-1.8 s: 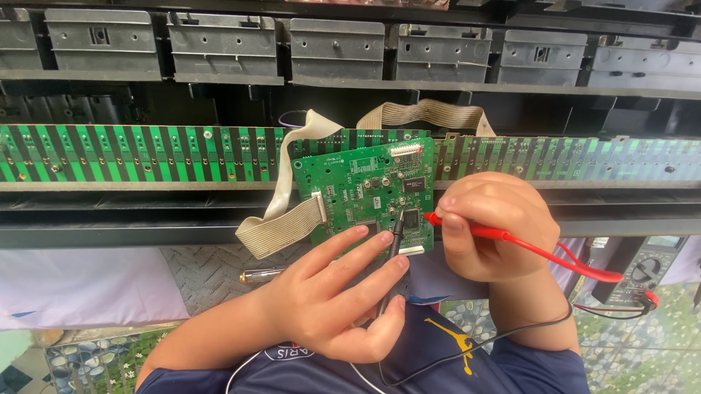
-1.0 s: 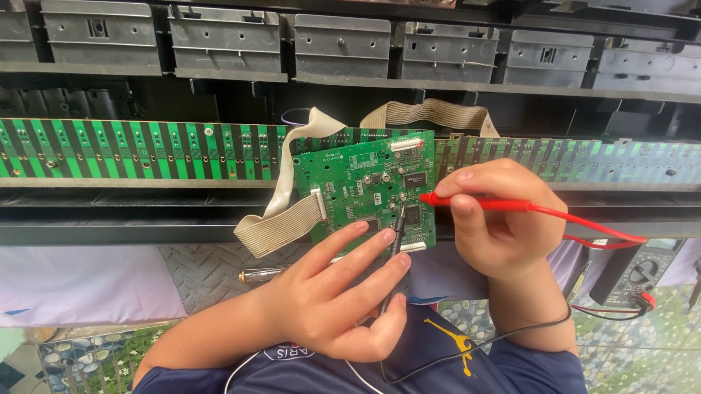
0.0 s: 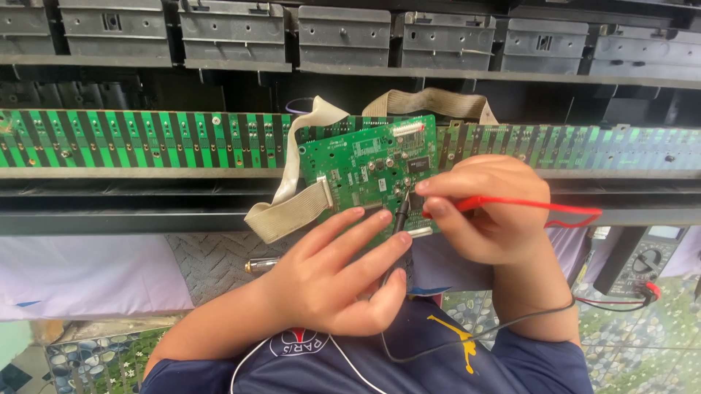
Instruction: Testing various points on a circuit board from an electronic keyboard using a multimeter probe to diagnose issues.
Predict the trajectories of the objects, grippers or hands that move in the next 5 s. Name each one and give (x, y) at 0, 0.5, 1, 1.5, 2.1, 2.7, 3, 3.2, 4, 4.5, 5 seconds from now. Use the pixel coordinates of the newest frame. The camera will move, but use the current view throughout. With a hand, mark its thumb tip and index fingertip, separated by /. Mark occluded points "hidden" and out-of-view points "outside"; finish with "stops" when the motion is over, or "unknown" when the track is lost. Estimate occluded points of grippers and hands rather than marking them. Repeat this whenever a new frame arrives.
red multimeter probe: (469, 204) (470, 164) (448, 185) (448, 205) (458, 235) (474, 255) (485, 259) (495, 256) (488, 253) stops
black multimeter probe: (399, 224) (376, 163) (386, 132) (362, 198) (368, 222) (370, 238) (363, 238) (366, 239) (396, 259) stops
square green circuit board: (371, 182) (387, 139) (383, 183) stops
left hand: (396, 257)/(394, 271) (367, 180)/(383, 169) (369, 125)/(389, 121) (353, 208)/(368, 208) (335, 249)/(357, 247) (337, 267)/(361, 259) (354, 252)/(347, 259) (349, 251)/(346, 260) (378, 279)/(377, 297) (387, 293)/(377, 295) (387, 291)/(377, 288)
right hand: (426, 199)/(425, 190) (457, 158)/(456, 142) (431, 192)/(423, 175) (438, 211)/(433, 183) (452, 243)/(444, 224) (475, 269)/(452, 245) (472, 265)/(468, 245) (487, 250)/(482, 245) (472, 249)/(470, 243) stops

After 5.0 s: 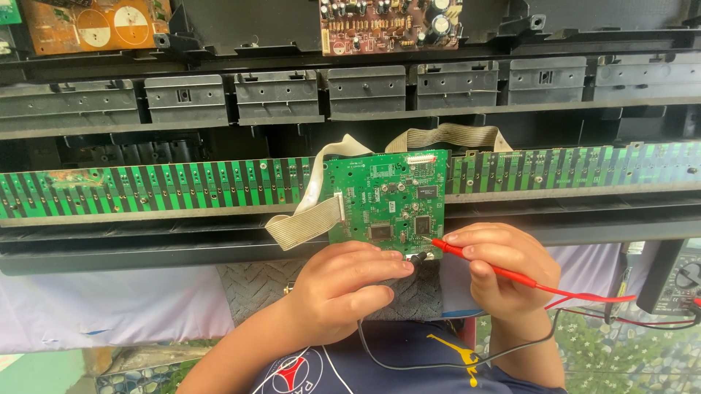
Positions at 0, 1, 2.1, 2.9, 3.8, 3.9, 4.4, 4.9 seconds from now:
red multimeter probe: (482, 262) (486, 259) (481, 267) (483, 264) (477, 272) (475, 271) (477, 272) (435, 278)
black multimeter probe: (402, 266) (380, 272) (383, 270) (382, 271) (370, 269) (365, 271) (341, 271) (333, 265)
left hand: (393, 298)/(385, 295) (371, 285)/(369, 287) (378, 283)/(371, 281) (377, 284)/(374, 280) (365, 280)/(358, 280) (361, 284)/(351, 285) (334, 282)/(325, 284) (328, 284)/(310, 291)
right hand: (465, 258)/(467, 252) (469, 255)/(473, 252) (463, 272)/(463, 261) (470, 266)/(473, 258) (459, 284)/(466, 262) (458, 281)/(464, 261) (464, 283)/(470, 261) (413, 296)/(419, 273)

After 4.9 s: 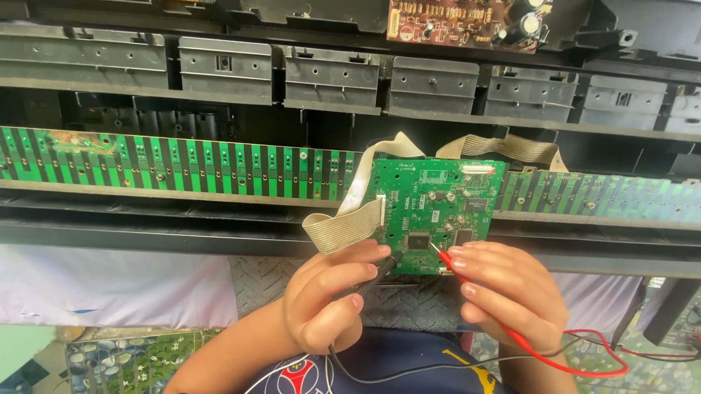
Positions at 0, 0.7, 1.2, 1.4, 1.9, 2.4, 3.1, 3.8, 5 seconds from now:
red multimeter probe: (480, 297) (479, 284) (479, 265) (482, 264) (491, 269) (449, 274) (441, 267) (433, 263) (428, 262)
black multimeter probe: (376, 275) (375, 270) (373, 272) (373, 272) (375, 273) (371, 270) (368, 292) (362, 284) (329, 293)
left hand: (366, 294)/(351, 303) (365, 285)/(357, 298) (365, 283)/(354, 296) (369, 288)/(357, 297) (371, 285)/(354, 299) (355, 288)/(370, 306) (347, 318)/(336, 324) (343, 313)/(338, 312) (338, 305)/(346, 310)
right hand: (453, 313)/(460, 289) (456, 306)/(460, 284) (466, 267)/(466, 254) (469, 269)/(470, 257) (482, 274)/(474, 261) (425, 286)/(426, 284) (431, 289)/(426, 261) (426, 285)/(421, 277) (438, 290)/(417, 264)

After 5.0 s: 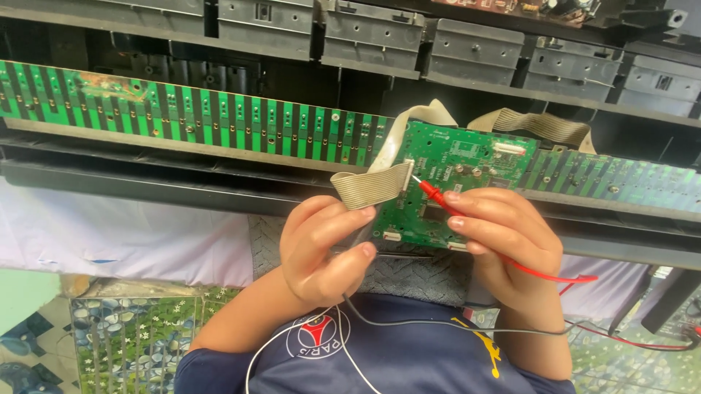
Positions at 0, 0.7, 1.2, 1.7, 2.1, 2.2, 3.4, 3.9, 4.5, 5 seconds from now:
red multimeter probe: (460, 219) (468, 222) (460, 255) (579, 203) (564, 207) (552, 208) (553, 211) (540, 209) (536, 218) (544, 220)
black multimeter probe: (359, 239) (367, 266) (354, 258) (358, 263) (404, 223) (406, 216) (487, 204) (473, 195) (468, 198) (454, 201)
left hand: (368, 251)/(375, 256) (371, 279)/(362, 295) (343, 270)/(337, 272) (350, 274)/(340, 285) (399, 261)/(396, 270) (409, 259)/(409, 264) (478, 251)/(487, 242) (462, 242)/(474, 228) (457, 246)/(464, 231) (450, 246)/(459, 244)
right hand: (470, 246)/(447, 221) (467, 244)/(462, 224) (453, 266)/(445, 250) (618, 251)/(611, 222) (580, 246)/(569, 219) (560, 239)/(551, 213) (558, 245)/(551, 223) (534, 233)/(533, 216) (541, 251)/(544, 223) (554, 258)/(569, 230)

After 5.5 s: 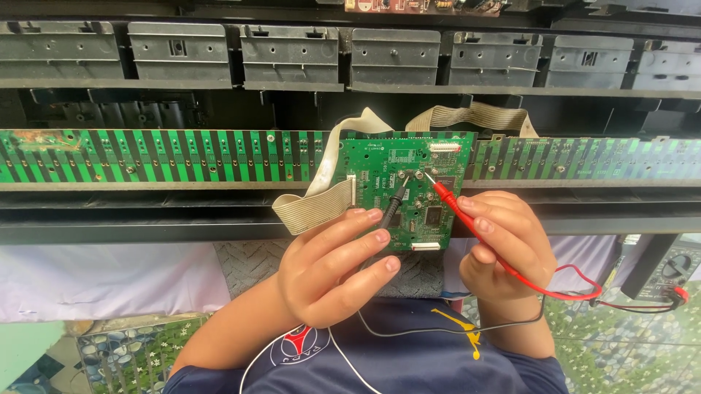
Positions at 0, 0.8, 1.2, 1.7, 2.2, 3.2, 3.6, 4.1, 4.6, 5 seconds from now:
red multimeter probe: (463, 217) (474, 199) (484, 205) (471, 200) (476, 200) (490, 201) (486, 202) (484, 202) (480, 203) (472, 194)
right hand: (471, 247)/(474, 222) (482, 229)/(479, 211) (500, 236)/(496, 213) (474, 230)/(473, 216) (478, 231)/(480, 215) (498, 232)/(500, 218) (497, 238)/(495, 217) (500, 240)/(497, 218) (494, 243)/(494, 216) (473, 229)/(473, 210)

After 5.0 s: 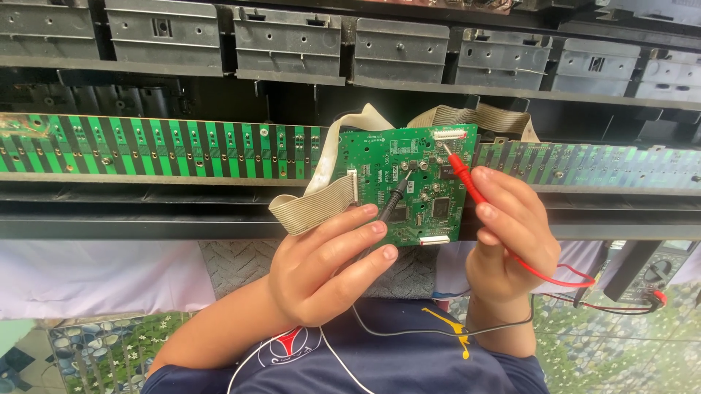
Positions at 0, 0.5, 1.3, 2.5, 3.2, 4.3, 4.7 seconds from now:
red multimeter probe: (475, 193) (481, 198) (482, 194) (457, 217) (446, 222) (436, 237) (435, 236)
black multimeter probe: (388, 209) (387, 209) (386, 207) (389, 213) (388, 218) (393, 221) (394, 223)
left hand: (385, 255)/(388, 248) (383, 255)/(388, 247) (384, 254)/(386, 247) (392, 258)/(392, 260) (396, 266)/(403, 269) (396, 268)/(411, 268) (401, 271)/(415, 272)
right hand: (476, 229)/(476, 209) (490, 234)/(485, 215) (490, 232)/(483, 212) (459, 259)/(456, 235) (434, 267)/(437, 244) (413, 269)/(417, 246) (409, 263)/(414, 243)

